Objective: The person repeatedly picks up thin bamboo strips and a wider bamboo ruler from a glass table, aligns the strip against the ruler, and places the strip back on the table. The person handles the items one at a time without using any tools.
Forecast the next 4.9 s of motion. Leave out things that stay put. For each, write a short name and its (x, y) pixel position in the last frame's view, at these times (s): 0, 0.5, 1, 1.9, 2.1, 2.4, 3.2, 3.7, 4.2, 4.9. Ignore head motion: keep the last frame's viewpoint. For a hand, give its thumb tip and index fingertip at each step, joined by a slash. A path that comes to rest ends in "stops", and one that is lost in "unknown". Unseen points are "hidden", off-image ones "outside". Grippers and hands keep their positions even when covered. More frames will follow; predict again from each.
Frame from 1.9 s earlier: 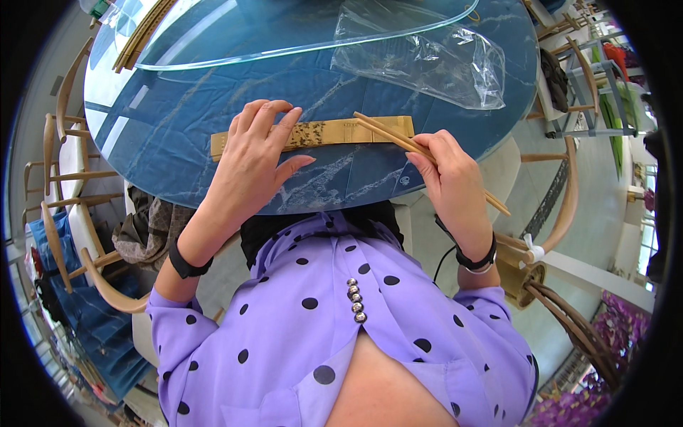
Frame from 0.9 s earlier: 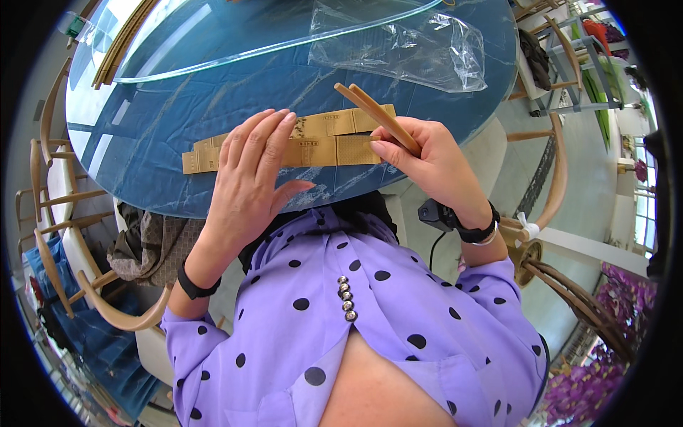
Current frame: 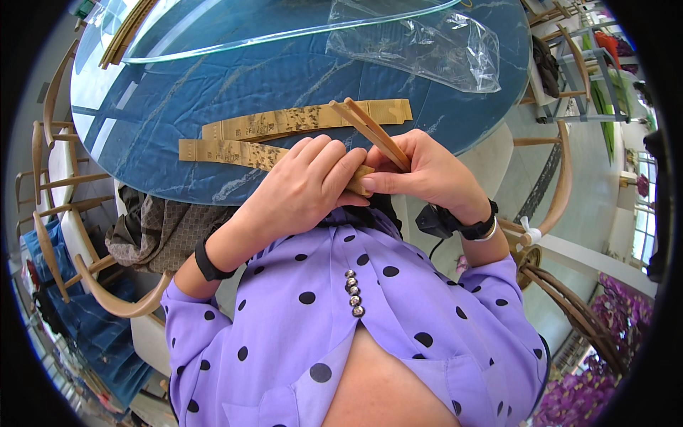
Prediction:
pair of wooden chopsticks: (384, 144) (378, 144) (379, 142) (422, 156) (420, 155) (413, 155) (363, 146) (349, 144) (342, 146) (304, 135)
gold printed chopstick sleeve: (269, 158) (266, 161) (264, 159) (253, 151) (253, 149) (257, 146) (234, 103) (222, 107) (228, 97) (139, 107)
left hand: (361, 198)/(359, 157) (354, 177)/(350, 152) (355, 180)/(352, 157) (340, 168)/(341, 135) (339, 169)/(341, 136) (341, 171)/(345, 138) (287, 130)/(298, 146) (275, 118)/(297, 143) (279, 121)/(295, 147) (176, 111)/(201, 105)
right hand: (364, 183)/(365, 183) (362, 173)/(361, 170) (365, 172)/(366, 165) (401, 164)/(440, 152) (398, 169)/(430, 143) (389, 173)/(421, 145) (338, 155)/(374, 158) (325, 154)/(362, 160) (320, 154)/(358, 164) (386, 175)/(392, 159)

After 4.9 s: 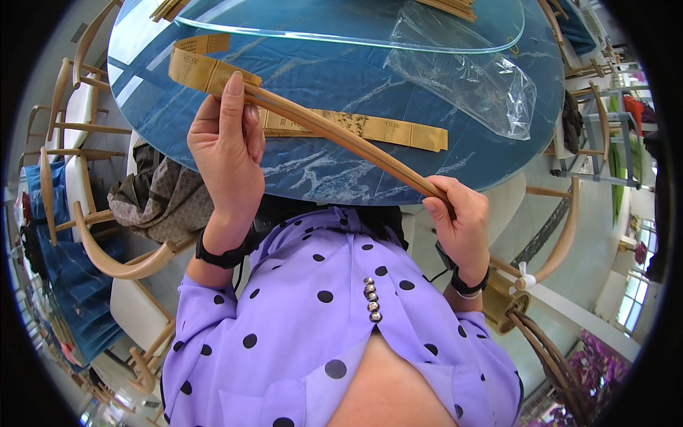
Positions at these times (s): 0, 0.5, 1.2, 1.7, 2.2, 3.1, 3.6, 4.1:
pair of wooden chopsticks: (347, 140) (369, 134) (375, 136) (380, 142) (387, 147) (397, 150) (404, 153) (413, 159)
gold printed chopstick sleeve: (190, 68) (212, 70) (231, 76) (229, 82) (244, 92) (247, 92) (252, 91) (265, 98)
left hand: (232, 84)/(257, 85) (252, 83)/(288, 75) (280, 89)/(312, 94) (280, 94)/(317, 95) (288, 99)/(316, 99) (284, 100)/(308, 95) (286, 98)/(304, 95) (285, 96)/(302, 93)
right hand: (417, 194)/(424, 181) (462, 178)/(449, 184) (455, 172)/(439, 185) (459, 173)/(442, 189) (462, 171)/(447, 188) stops

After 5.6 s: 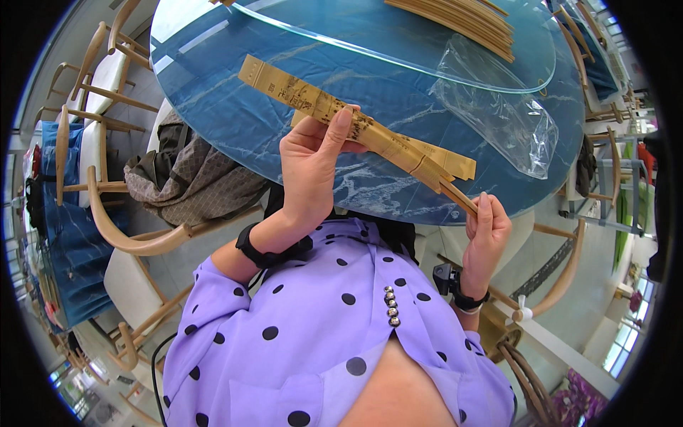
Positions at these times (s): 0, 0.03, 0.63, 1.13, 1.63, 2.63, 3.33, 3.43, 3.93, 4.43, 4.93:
pair of wooden chopsticks: (457, 196) (456, 196) (464, 201) (466, 204) (467, 204) (477, 210) (468, 210) (463, 201) (451, 211) (410, 218) (362, 232)
gold printed chopstick sleeve: (353, 124) (352, 124) (353, 125) (354, 128) (381, 140) (375, 140) (369, 136) (367, 134) (349, 128) (331, 124) (317, 135)
left hand: (340, 113)/(356, 110) (340, 114)/(355, 111) (331, 108)/(350, 108) (333, 111)/(351, 108) (321, 111)/(342, 109) (332, 112)/(353, 111) (297, 95)/(320, 93) (282, 92)/(303, 88) (284, 81)/(314, 75) (298, 77)/(328, 71) (296, 71)/(318, 64)
right hand: (485, 194)/(468, 208) (485, 194)/(468, 209) (487, 195)/(471, 210) (485, 194)/(467, 209) (488, 190)/(465, 196) (496, 189)/(476, 185) (487, 193)/(459, 195) (480, 194)/(457, 211) (461, 208)/(448, 231) (415, 215)/(405, 239) (365, 243)/(379, 232)

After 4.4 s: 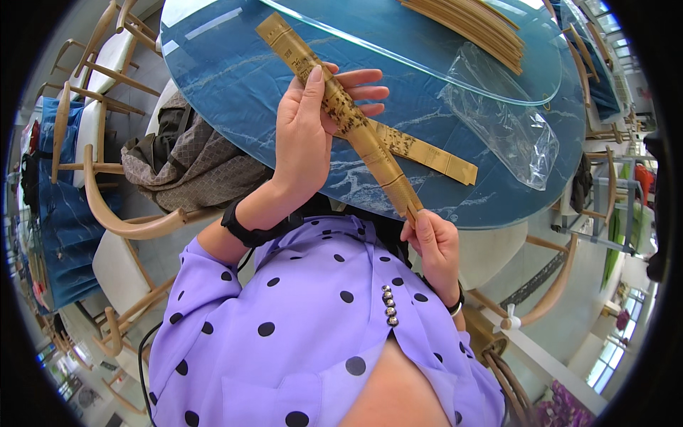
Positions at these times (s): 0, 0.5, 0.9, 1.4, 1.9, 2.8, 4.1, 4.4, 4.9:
pair of wooden chopsticks: (412, 218) (365, 228) (364, 234) hidden hidden hidden hidden hidden hidden
gold printed chopstick sleeve: (347, 115) (332, 121) (339, 124) (350, 124) (351, 126) outside outside stops
pair of wooden chopsticks: hidden hidden hidden hidden hidden hidden (442, 27) (445, 39) (410, 160)
left hand: (315, 66)/(345, 64) (313, 61)/(335, 56) (330, 69)/(351, 63) (347, 75)/(370, 70) (349, 77)/(370, 73) outside (319, 81)/(320, 42) (336, 144)/(339, 107) (340, 111)/(359, 68)
right hand: (417, 215)/(404, 239) (366, 239)/(382, 229) (365, 245)/(380, 235) (365, 242)/(373, 235) (366, 238)/(371, 231) (372, 224)/(388, 202) (457, 39)/(462, 32) (463, 46)/(463, 42) (420, 169)/(422, 158)

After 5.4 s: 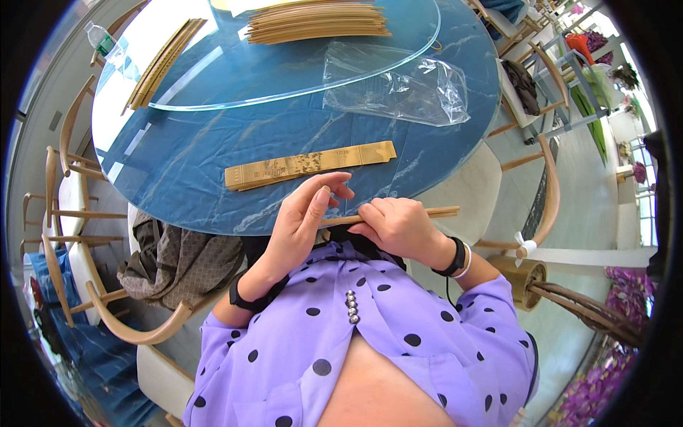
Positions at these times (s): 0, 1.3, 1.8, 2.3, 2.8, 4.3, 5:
pair of wooden chopsticks: (368, 217) (390, 158) (384, 165) (385, 166) (373, 171) (416, 184) (363, 181)
gold printed chopstick sleeve: (309, 163) (284, 197) (282, 197) (283, 191) (284, 188) (269, 189) (253, 145)
left hand: (320, 187)/(344, 175) (364, 216)/(356, 168) (364, 226)/(358, 182) (360, 220)/(360, 188) (357, 213)/(357, 181) (346, 203)/(345, 171) (289, 162)/(308, 174)
right hand: (350, 228)/(372, 219) (372, 188)/(366, 195) (367, 203)/(359, 204) (371, 207)/(360, 208) (362, 205)/(367, 206) (404, 194)/(424, 172) (358, 190)/(369, 172)

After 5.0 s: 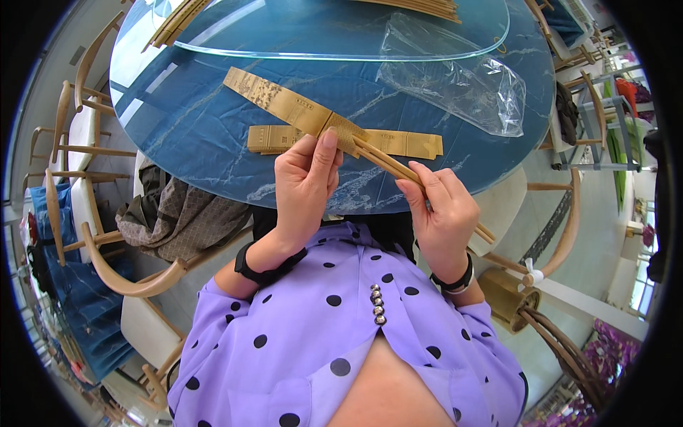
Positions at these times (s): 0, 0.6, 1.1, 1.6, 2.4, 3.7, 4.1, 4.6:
pair of wooden chopsticks: (406, 174) (395, 172) (381, 172) (387, 176) (391, 176) (406, 192) (418, 200) (427, 208)
gold printed chopstick sleeve: (288, 106) (295, 102) (239, 99) (262, 101) (284, 105) (295, 114) (305, 119) (318, 129)
left hand: (329, 135)/(348, 153) (341, 129)/(363, 150) (282, 117)/(313, 119) (307, 122)/(336, 127) (292, 110)/(306, 89) (307, 121)/(322, 108) (312, 124)/(328, 113) (309, 123)/(327, 116)
right hand: (398, 183)/(415, 166) (384, 181)/(400, 163) (441, 223)/(442, 203) (447, 214)/(443, 211) (427, 219)/(437, 212) (424, 216)/(434, 211) stops

